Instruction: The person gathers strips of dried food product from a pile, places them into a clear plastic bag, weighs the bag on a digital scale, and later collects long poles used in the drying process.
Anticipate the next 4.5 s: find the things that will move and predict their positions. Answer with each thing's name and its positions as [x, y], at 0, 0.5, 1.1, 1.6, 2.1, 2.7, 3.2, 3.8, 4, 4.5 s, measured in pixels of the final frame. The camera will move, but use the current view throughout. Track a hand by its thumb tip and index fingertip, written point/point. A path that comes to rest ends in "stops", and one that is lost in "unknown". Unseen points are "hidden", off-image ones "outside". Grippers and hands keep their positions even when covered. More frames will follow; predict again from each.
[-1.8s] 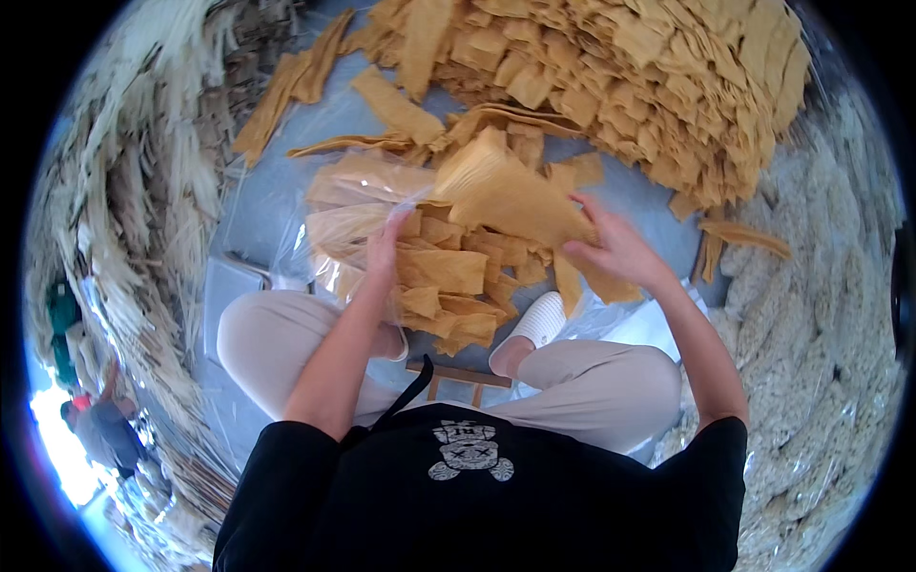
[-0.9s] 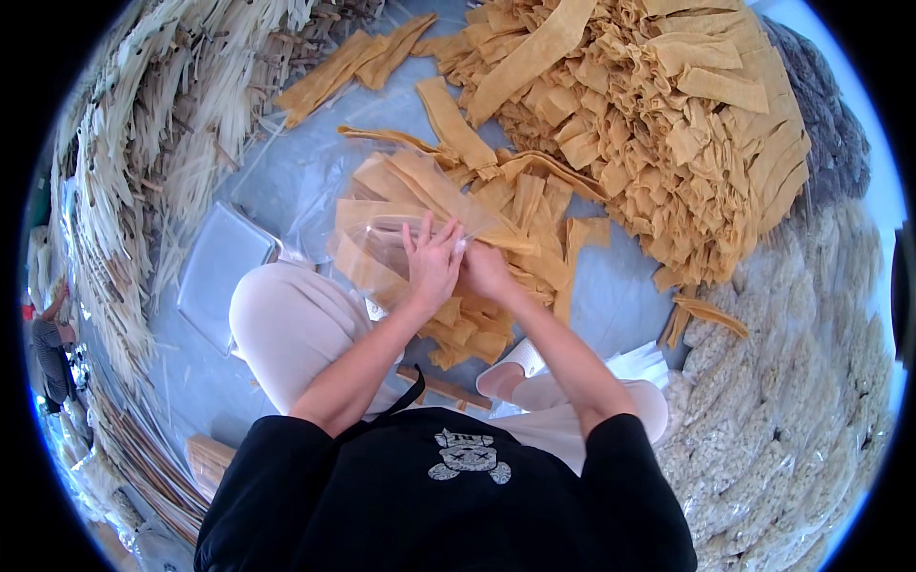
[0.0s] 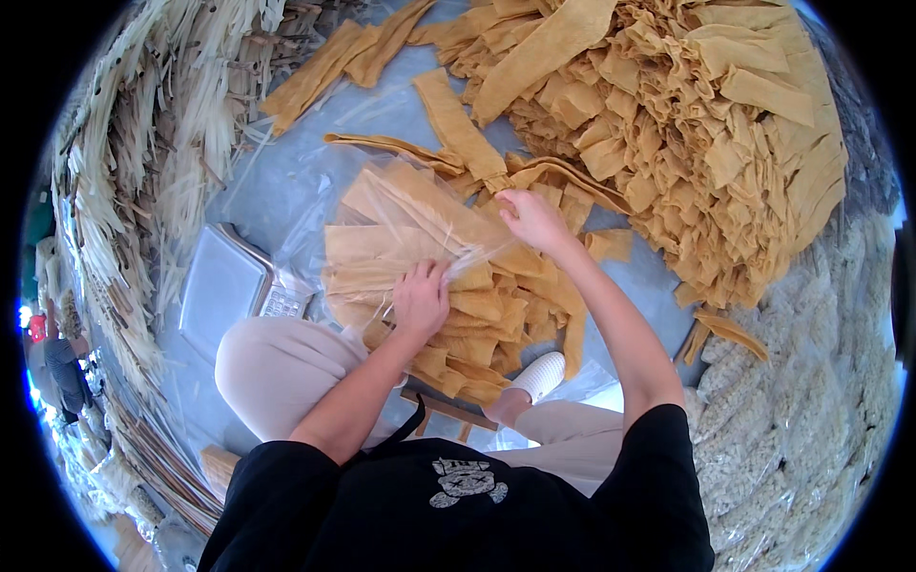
clear plastic bag of yellow strips: [405, 257] [403, 251] [402, 258] [406, 252] [418, 253] [407, 255] [410, 258] [421, 244] [418, 243] [417, 253]
long dried yellow strip: [398, 147] [393, 153] [443, 154] [516, 296] [434, 266] hidden hidden hidden hidden hidden
long dried yellow strip: [459, 129] [459, 129] [459, 129] [459, 129] [459, 129] [471, 160] [555, 313] [448, 249] hidden hidden
long dried yellow strip: [541, 51] [541, 51] [541, 51] [541, 51] [541, 51] [541, 51] [541, 51] [541, 51] [541, 51] [482, 66]
left hand: [446, 281]/[445, 262] [447, 289]/[446, 276] [432, 267]/[435, 267] [443, 257]/[448, 235] [471, 283]/[476, 254] [452, 252]/[462, 250] [462, 254]/[466, 246] [476, 268]/[476, 242] [478, 275]/[478, 245] [484, 281]/[473, 240]
right hand: [504, 209]/[499, 196] [446, 175]/[443, 145] [530, 224]/[523, 204] [600, 329]/[593, 325] [513, 167]/[517, 155] [533, 194]/[525, 183] [664, 354]/[652, 336] [525, 209]/[527, 198] [561, 117]/[578, 93] [512, 155]/[512, 134]

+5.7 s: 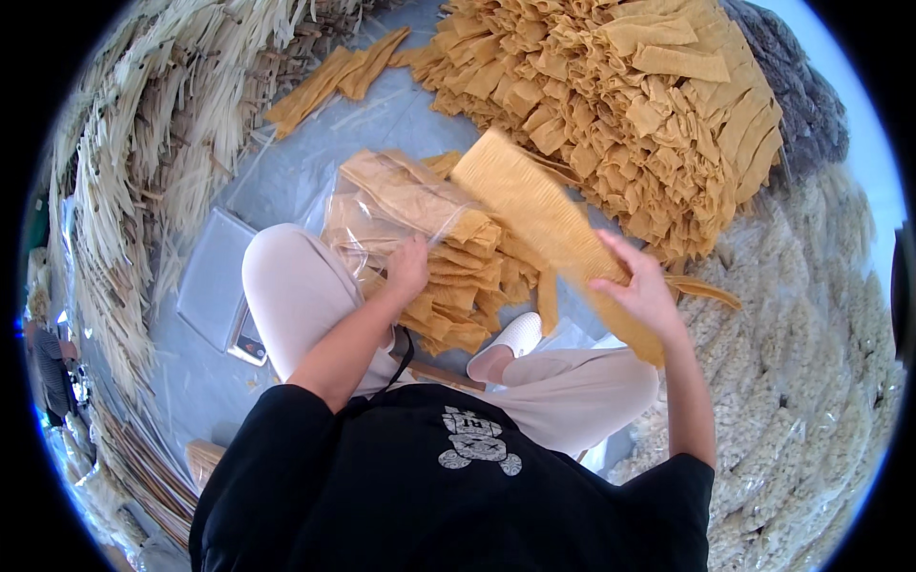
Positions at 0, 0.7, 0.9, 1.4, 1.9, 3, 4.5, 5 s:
clear plastic bag of yellow strips: [401, 222] [398, 223] [399, 225] [540, 251] [473, 254] [431, 247] [450, 274] [461, 260]
long dried yellow strip: [555, 233] [427, 235] [446, 244] [602, 235] hidden hidden hidden hidden
left hand: [429, 259]/[417, 245] [418, 227]/[415, 232] [424, 206]/[423, 214] [535, 139]/[532, 160] [386, 203]/[387, 210] [352, 194]/[357, 197] [365, 210]/[364, 212] [362, 209]/[365, 225]
right hand: [599, 281]/[606, 229] [436, 258]/[437, 230] [501, 270]/[514, 239] [689, 345]/[682, 315] [605, 290]/[625, 271] [504, 256]/[492, 247] [516, 333]/[533, 294] [588, 276]/[585, 274]

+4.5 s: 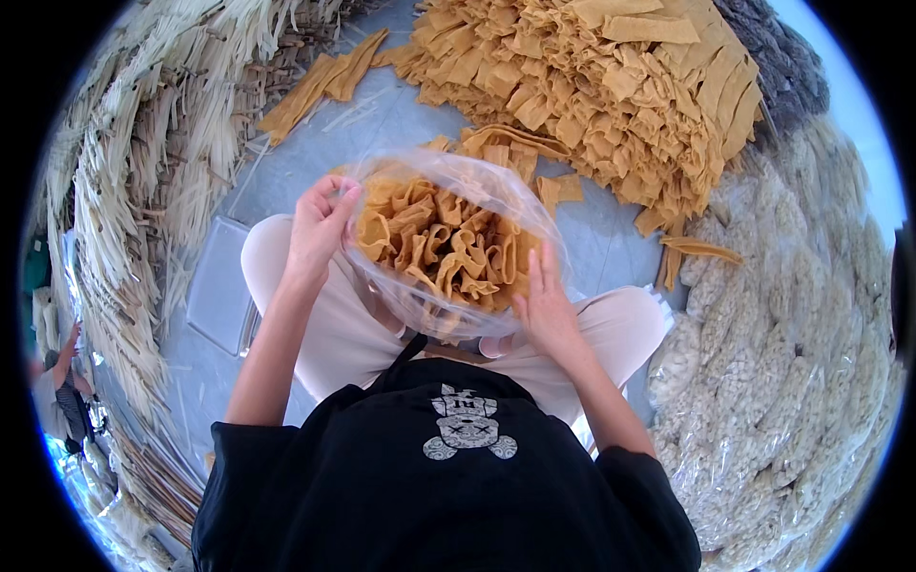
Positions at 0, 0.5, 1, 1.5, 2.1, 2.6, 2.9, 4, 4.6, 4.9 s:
clear plastic bag of yellow strips: [447, 243] [455, 227] [288, 78] [182, 241] [215, 291] [215, 291] [215, 291] [231, 298] [235, 288] [237, 293]
bunch of dried yellow strips: hidden hidden hidden hidden hidden hidden hidden [190, 292] [218, 224] [383, 176]
left hand: [360, 188]/[359, 191] [357, 190]/[361, 203] [106, 73]/[114, 82] [104, 214]/[104, 212] [292, 262]/[268, 253] [341, 334]/[341, 324] [286, 325]/[253, 310] [218, 333]/[199, 330] [209, 343]/[188, 352] [228, 386]/[210, 398]
right hand: [518, 294]/[529, 253] [580, 231]/[578, 230] [642, 113]/[654, 83] [606, 188]/[604, 175] [593, 203]/[588, 194] [586, 213]/[578, 201] [528, 190]/[519, 181] [212, 247]/[203, 228] [364, 122]/[357, 108] [529, 146]/[529, 133]

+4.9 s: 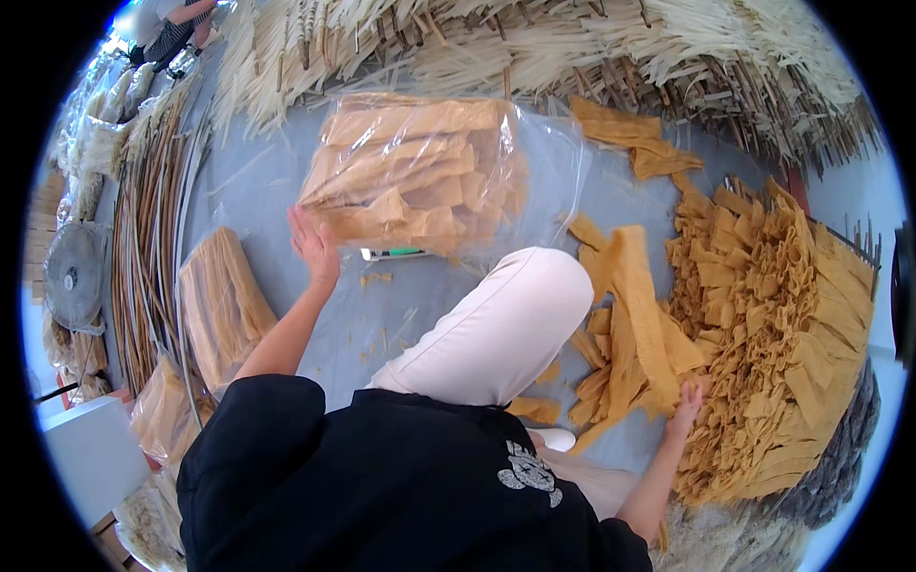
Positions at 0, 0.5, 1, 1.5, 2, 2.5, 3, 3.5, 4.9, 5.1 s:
bunch of dried yellow strips: [640, 315] [630, 345] [599, 333] [599, 333] hidden hidden hidden hidden hidden hidden
narrow dried yellow strip: hidden hidden hidden hidden [429, 118] [478, 129] [653, 326] [615, 335] [642, 359] [642, 359]
short curled dried yellow strip: [535, 410] [535, 410] [535, 410] [535, 410] [535, 410] [535, 410] [535, 410] [535, 410] [519, 394] [517, 393]
left hand: [327, 224]/[299, 207] [345, 302]/[322, 287] [356, 248]/[321, 231] [371, 195]/[351, 167] [377, 205]/[366, 176] [379, 202]/[358, 173] [407, 328]/[422, 304] [391, 333]/[400, 322] [587, 299]/[605, 280] [588, 306]/[606, 287]
right hand: [687, 382]/[695, 372] [634, 396]/[643, 392] [631, 331]/[637, 324] [554, 193]/[548, 177] [470, 138]/[480, 115] [546, 159]/[549, 154] [650, 381]/[651, 372] [593, 364]/[592, 366] [532, 391]/[551, 397] [530, 385]/[550, 399]

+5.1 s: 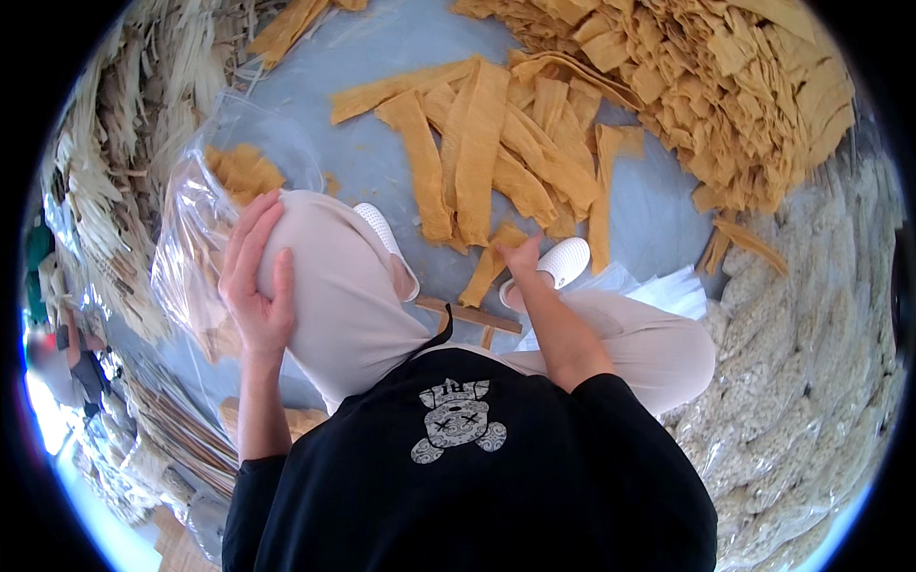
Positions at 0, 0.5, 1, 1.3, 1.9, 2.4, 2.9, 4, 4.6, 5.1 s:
clear plastic bag of yellow strips: [203, 229] [204, 251] [206, 258] [212, 164] outside [512, 328] [515, 293] [513, 292] [510, 297] [532, 339]
short curled dried yellow strip: [490, 266] [472, 144] [536, 153] [647, 168] [829, 393] [626, 380] [629, 372] [503, 373] [490, 288] hidden
left hand: [285, 247]/[280, 208] [222, 202]/[184, 205] [224, 155]/[221, 157] unknown
right hand: [499, 244]/[533, 234] [525, 131]/[536, 118] [641, 172]/[656, 146] [744, 236]/[770, 204] [777, 513]/[793, 528] [655, 405]/[684, 395] [657, 404]/[688, 397] [558, 340]/[527, 317] [508, 294]/[501, 270] [671, 355]/[679, 332]

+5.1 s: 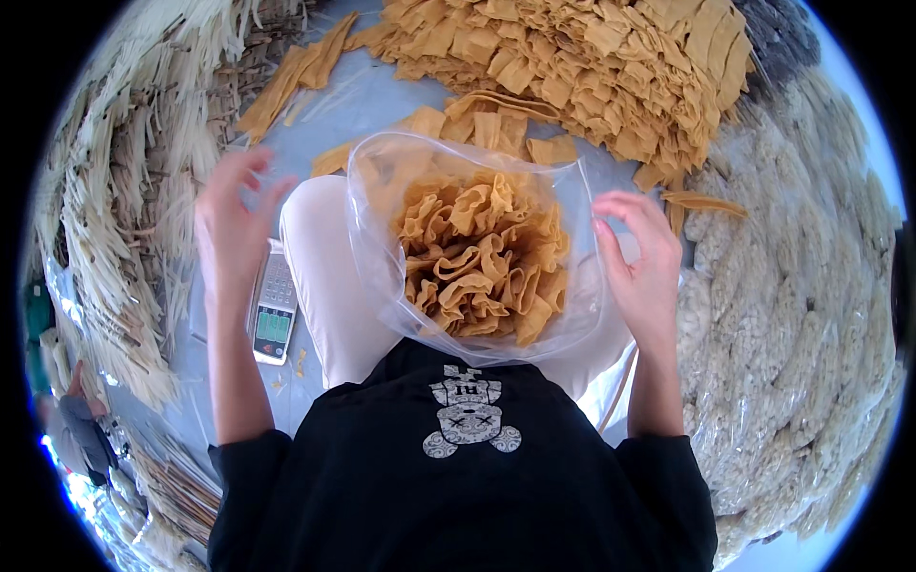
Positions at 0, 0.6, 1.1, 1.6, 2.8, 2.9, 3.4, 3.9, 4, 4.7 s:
clear plastic bag of yellow strips: [479, 250] [473, 246] [484, 245] [480, 244] [508, 227] [492, 229] [483, 232] [487, 218] [483, 206] [487, 207]
left hand: [270, 178]/[266, 164] [389, 314]/[393, 286] [421, 319]/[430, 296] [389, 327]/[397, 321] [415, 380]/[401, 382] [409, 365]/[397, 364] [404, 360]/[396, 357] [397, 362]/[390, 361] [386, 369]/[377, 369] [440, 309]/[417, 309]
right hand: [600, 229]/[597, 208] [472, 346]/[434, 338] [464, 363]/[448, 329] [459, 345]/[429, 319] [618, 96]/[614, 94] [604, 91]/[600, 73] [423, 344]/[411, 333] [429, 333]/[425, 326] [438, 316]/[438, 309] [451, 297]/[454, 289]

